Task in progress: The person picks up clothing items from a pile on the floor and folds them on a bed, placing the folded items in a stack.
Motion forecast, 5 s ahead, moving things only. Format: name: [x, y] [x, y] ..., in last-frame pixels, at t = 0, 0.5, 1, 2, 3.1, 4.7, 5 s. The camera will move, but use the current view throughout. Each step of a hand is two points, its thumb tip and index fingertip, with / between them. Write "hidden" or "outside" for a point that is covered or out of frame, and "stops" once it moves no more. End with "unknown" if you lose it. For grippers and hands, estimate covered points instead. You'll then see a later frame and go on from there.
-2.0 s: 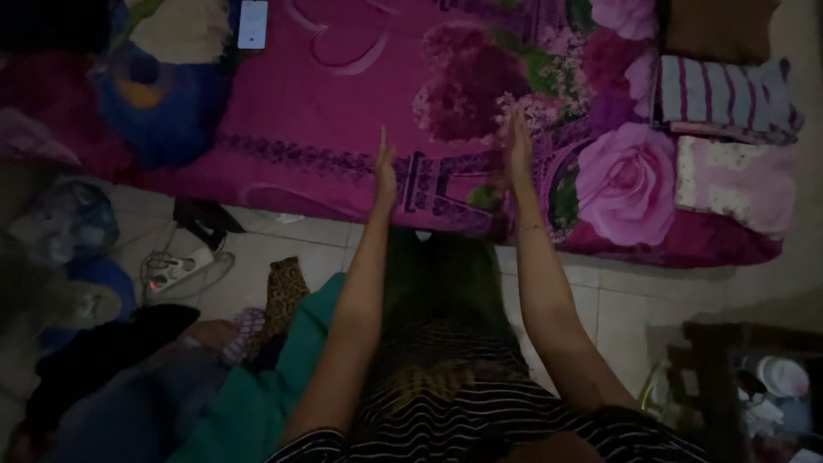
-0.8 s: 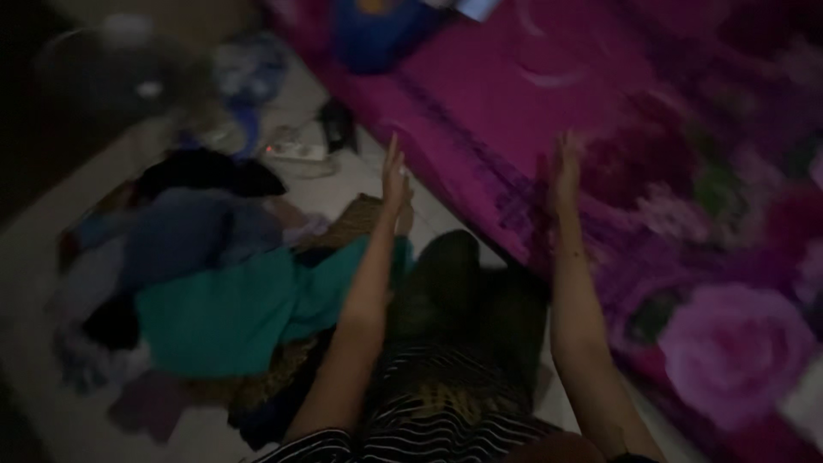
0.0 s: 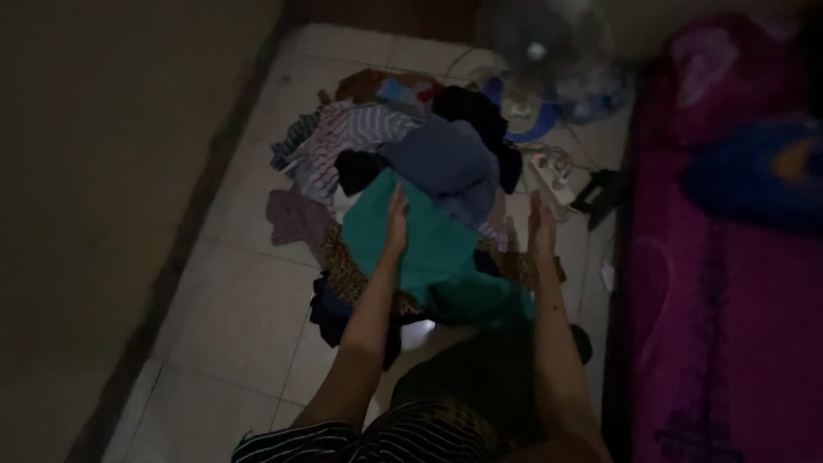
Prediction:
blue-gray skirt: [447, 165] [447, 165] [447, 165] [470, 158] outside outside outside
left hand: [404, 192]/[398, 179] [365, 150]/[354, 138] [391, 160]/[383, 146] [389, 110]/[387, 100] [713, 311]/[715, 289] unknown
right hand: [544, 200]/[543, 186] [493, 141]/[488, 128] [421, 185]/[419, 161] [504, 91]/[503, 74] outside unknown

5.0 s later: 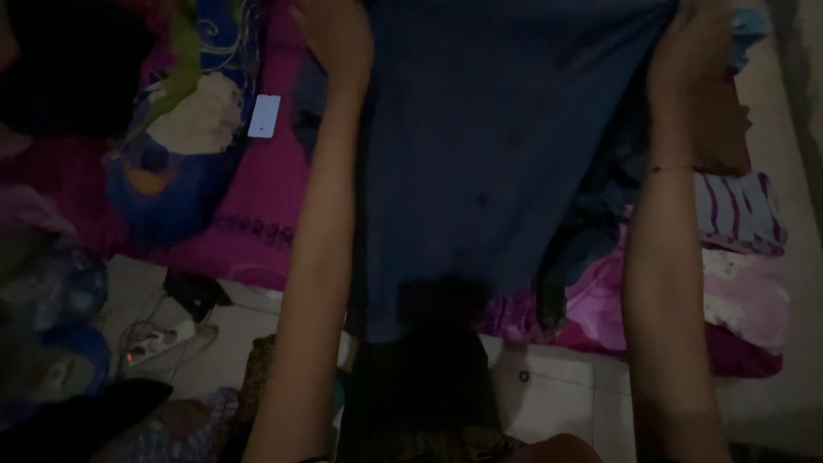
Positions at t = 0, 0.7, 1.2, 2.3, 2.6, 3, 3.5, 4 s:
blue-gray skirt: [482, 154] [451, 195] [451, 198] [458, 205] [467, 208] [459, 199] [458, 191] [465, 183]
left hand: outside [424, 218]/[421, 196] [411, 272]/[408, 249] [407, 343]/[412, 299] [401, 304]/[405, 294] [427, 254]/[439, 234] [377, 219]/[379, 202] [383, 159]/[390, 142]
right hand: [698, 8]/[689, 17] [476, 207]/[487, 188] [472, 267]/[481, 245] [441, 326]/[442, 316] [411, 343]/[434, 302] [463, 270]/[476, 255] [506, 264]/[515, 246] [550, 182]/[551, 173]

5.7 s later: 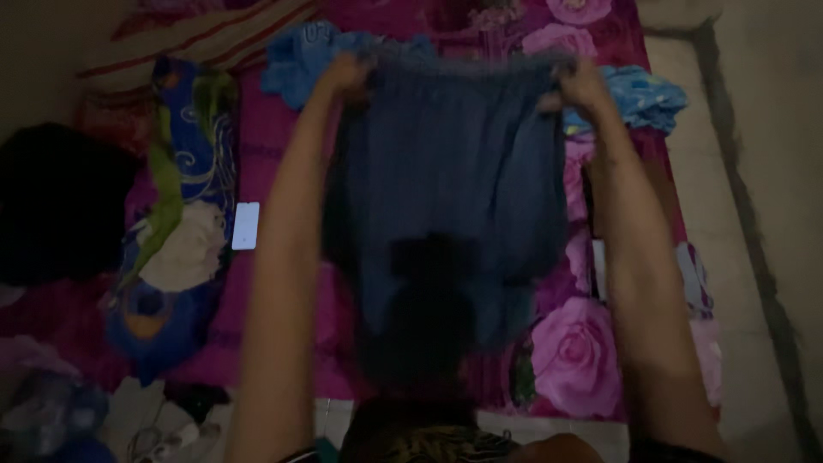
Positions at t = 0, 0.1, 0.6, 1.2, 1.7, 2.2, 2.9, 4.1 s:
blue-gray skirt: [450, 206] [462, 145] [476, 24] [425, 174] [416, 196] [414, 214] [412, 259] [411, 269]
left hand: [379, 120]/[371, 139] [382, 90]/[378, 103] [353, 30]/outside [366, 271]/[373, 249] [352, 286]/[363, 266] [347, 287]/[363, 270] [341, 365]/[353, 340] [343, 380]/[352, 355]
right hand: [556, 69]/[553, 68] [586, 9]/outside [594, 49]/[614, 7] [479, 271]/[475, 259] [465, 294]/[468, 278] [481, 308]/[467, 286] [471, 373]/[455, 347] [470, 387]/[456, 360]

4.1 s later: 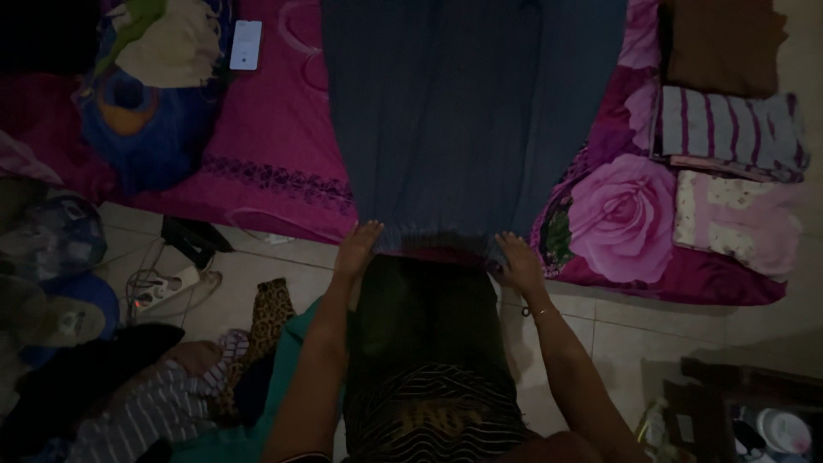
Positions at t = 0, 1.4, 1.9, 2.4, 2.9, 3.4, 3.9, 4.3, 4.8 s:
blue-gray skirt: [463, 116] [479, 51] [476, 47] [474, 29] [474, 37] stops
left hand: [373, 246]/[383, 221] [400, 96]/[401, 102] [413, 8]/[409, 11] outside outside [424, 32]/[426, 6] [417, 76]/[411, 47] [398, 106]/[404, 65] [382, 90]/[401, 66]
right hand: [506, 261]/[496, 233] [539, 105]/[534, 102] [539, 14]/[540, 21] outside [511, 9]/outside [519, 40]/[527, 18] [519, 73]/[532, 53] [519, 116]/[531, 80] [556, 115]/[550, 83]

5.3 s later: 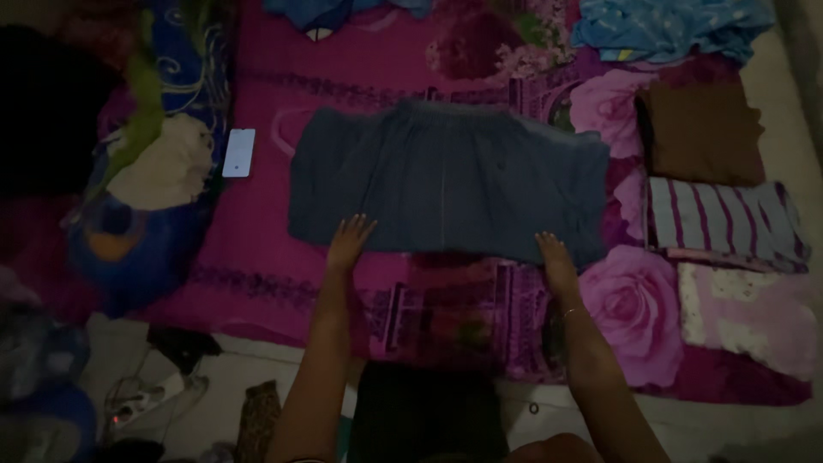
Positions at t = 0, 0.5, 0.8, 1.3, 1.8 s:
blue-gray skirt: [447, 183] [446, 228] [446, 242] [436, 242] [403, 243]
left hand: [358, 234]/[379, 212] [348, 289]/[369, 257] [345, 302]/[366, 274] [438, 271]/[430, 245] [587, 269]/[584, 255]
right hand: [546, 252]/[534, 226] [550, 319]/[544, 283] [560, 340]/[547, 300] [575, 315]/[606, 295] [575, 307]/[576, 309]

